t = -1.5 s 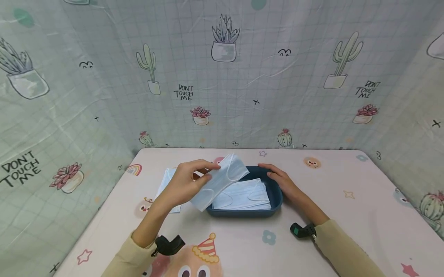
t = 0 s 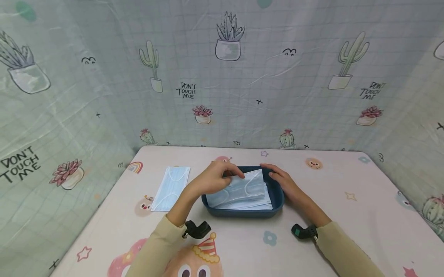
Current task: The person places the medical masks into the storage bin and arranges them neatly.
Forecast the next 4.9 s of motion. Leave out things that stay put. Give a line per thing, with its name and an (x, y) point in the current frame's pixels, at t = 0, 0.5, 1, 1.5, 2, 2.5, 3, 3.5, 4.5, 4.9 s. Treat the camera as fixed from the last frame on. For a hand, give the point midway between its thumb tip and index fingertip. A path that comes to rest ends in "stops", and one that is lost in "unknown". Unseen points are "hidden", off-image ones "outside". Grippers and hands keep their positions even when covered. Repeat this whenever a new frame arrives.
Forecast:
light blue medical mask: (236, 189) (235, 190) (235, 190) (235, 189) (234, 189) (234, 190) (235, 190) (237, 193) (242, 197) (242, 196)
left hand: (235, 179) (236, 181) (236, 179) (235, 178) (233, 178) (233, 178) (236, 179) (238, 181) (243, 190) (238, 187)

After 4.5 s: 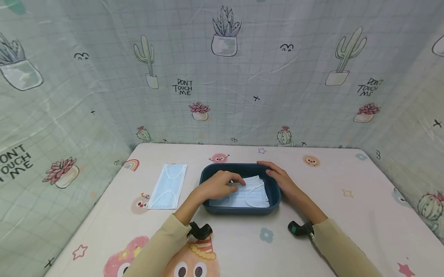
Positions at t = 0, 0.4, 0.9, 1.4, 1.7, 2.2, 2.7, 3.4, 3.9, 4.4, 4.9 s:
left hand: (240, 187) (235, 185) (232, 182) (230, 182) (231, 182) (230, 174) (203, 162) (169, 171) (163, 178) (166, 186) (168, 189)

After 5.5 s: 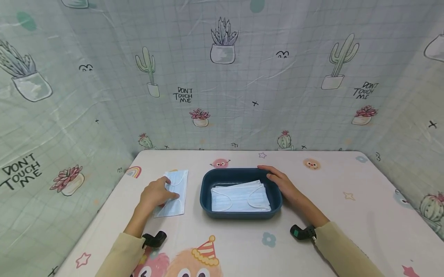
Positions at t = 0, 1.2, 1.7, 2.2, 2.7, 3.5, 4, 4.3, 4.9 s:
left hand: (171, 191) (174, 190) (172, 189) (171, 189) (171, 187) (169, 183) stops

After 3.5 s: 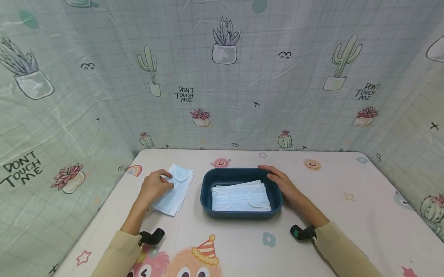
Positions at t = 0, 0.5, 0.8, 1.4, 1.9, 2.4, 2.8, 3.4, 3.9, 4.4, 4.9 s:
light blue medical mask: (172, 189) (172, 190) (173, 189) (174, 188) (175, 185) (174, 179) (175, 178) (178, 177) (181, 177) stops
left hand: (169, 182) (166, 179) (168, 181) (168, 181) (168, 177) (169, 173) (171, 171) (174, 169) (177, 170) stops

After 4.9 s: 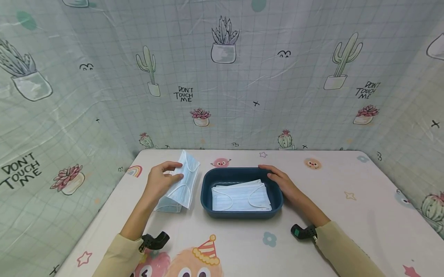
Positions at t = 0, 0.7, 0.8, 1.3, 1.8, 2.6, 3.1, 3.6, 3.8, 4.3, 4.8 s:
light blue medical mask: (182, 179) (186, 183) (187, 184) (189, 188) (188, 187) (195, 178) (221, 170) (245, 192) (245, 195) stops
left hand: (180, 171) (184, 174) (185, 174) (187, 176) (187, 175) (195, 166) (222, 159) (247, 183) (247, 185) (232, 172) (177, 172)

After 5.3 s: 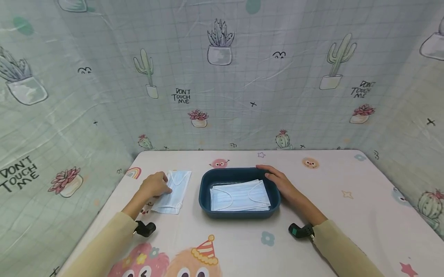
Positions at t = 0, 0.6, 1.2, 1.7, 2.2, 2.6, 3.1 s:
light blue medical mask: (172, 192) (171, 190) (173, 179) (185, 165) (212, 170) (233, 185) (238, 194)
left hand: (166, 187) (165, 185) (163, 173) (174, 159) (205, 160) (230, 174) (236, 184)

